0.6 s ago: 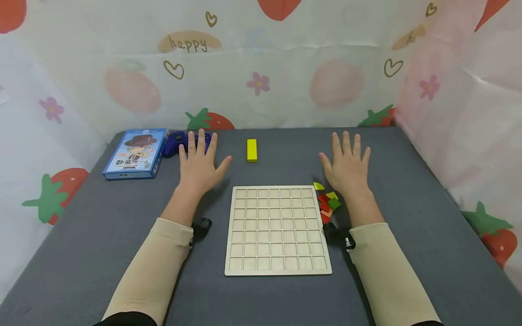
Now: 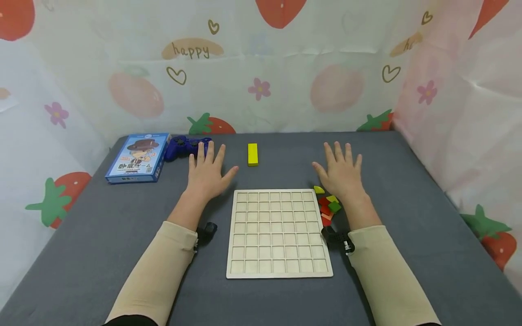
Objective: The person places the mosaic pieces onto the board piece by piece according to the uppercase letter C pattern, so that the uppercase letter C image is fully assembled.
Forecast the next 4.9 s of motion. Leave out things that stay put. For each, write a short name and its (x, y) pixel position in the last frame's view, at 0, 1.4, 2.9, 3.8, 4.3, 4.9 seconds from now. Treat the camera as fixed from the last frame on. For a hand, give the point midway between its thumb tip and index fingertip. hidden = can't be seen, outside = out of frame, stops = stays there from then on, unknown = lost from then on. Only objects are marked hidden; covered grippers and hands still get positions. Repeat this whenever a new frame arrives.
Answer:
yellow quarter-circle mosaic piece: (318, 190) (318, 190) (319, 175) (293, 180) (288, 190) (286, 203)
left hand: (230, 156) (233, 189) (238, 203) stops

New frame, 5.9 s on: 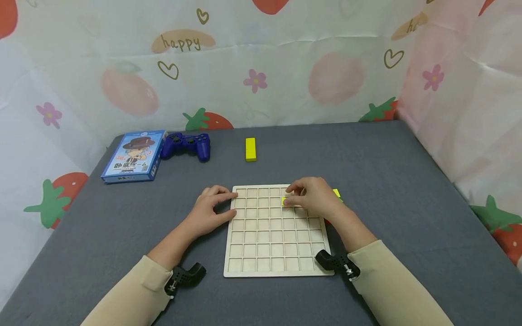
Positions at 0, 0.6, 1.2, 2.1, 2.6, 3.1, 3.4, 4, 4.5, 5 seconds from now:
red square mosaic piece: (323, 195) (323, 195) (323, 195) (323, 195) (322, 193) (322, 190) (322, 191) (321, 179) (316, 170) (298, 169)
right hand: (280, 196) (294, 178) (310, 172) (315, 187) (314, 188) (315, 186) (316, 188) (315, 180) (310, 172) (294, 173)

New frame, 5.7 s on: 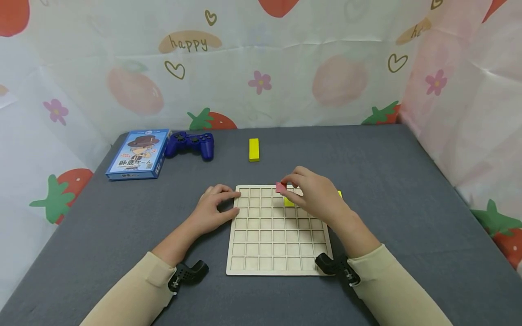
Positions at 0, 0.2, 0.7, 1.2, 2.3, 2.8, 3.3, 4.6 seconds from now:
red square mosaic piece: (281, 187) (278, 193) (277, 202) stops
yellow quarter-circle mosaic piece: (340, 194) (340, 194) (340, 194) (340, 194) (340, 194) (340, 194) (340, 194) (324, 180)
right hand: (278, 189) (276, 194) (274, 201) (273, 200) (293, 176) (312, 168) (328, 176) (319, 180)

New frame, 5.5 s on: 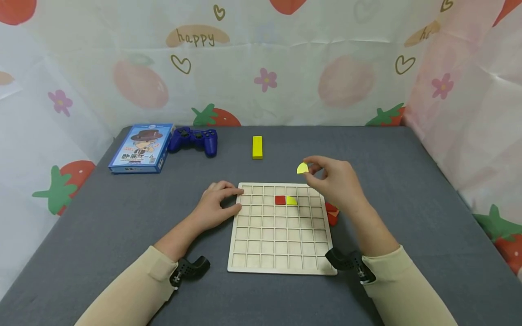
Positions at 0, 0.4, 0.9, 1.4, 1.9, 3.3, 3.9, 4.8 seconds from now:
yellow quarter-circle mosaic piece: (303, 168) (285, 179) (270, 191) (267, 202) stops
right hand: (298, 169) (283, 179) (270, 190) (265, 199) (265, 200) (266, 204) (283, 184) (327, 200)

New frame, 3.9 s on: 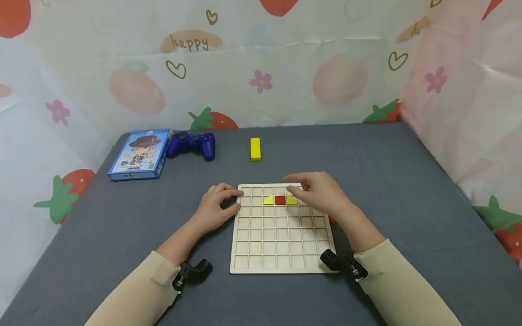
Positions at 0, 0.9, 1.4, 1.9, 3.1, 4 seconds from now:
green square mosaic piece: (336, 200) (335, 199) (336, 194) (334, 195) (300, 183) (270, 204)
right hand: (281, 184) (326, 198) (328, 193) (328, 194) (299, 185) (270, 204)

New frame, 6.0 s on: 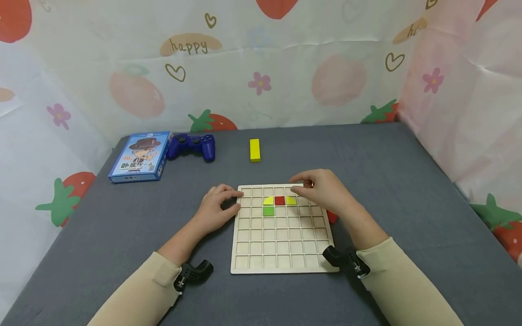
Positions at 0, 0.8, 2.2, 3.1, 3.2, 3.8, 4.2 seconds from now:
green square mosaic piece: (335, 196) (335, 196) (319, 179) (286, 193) (283, 197) (270, 222) (270, 223)
right hand: (286, 185) (322, 182) (313, 180) (283, 194) (281, 197) (268, 221) (266, 222)

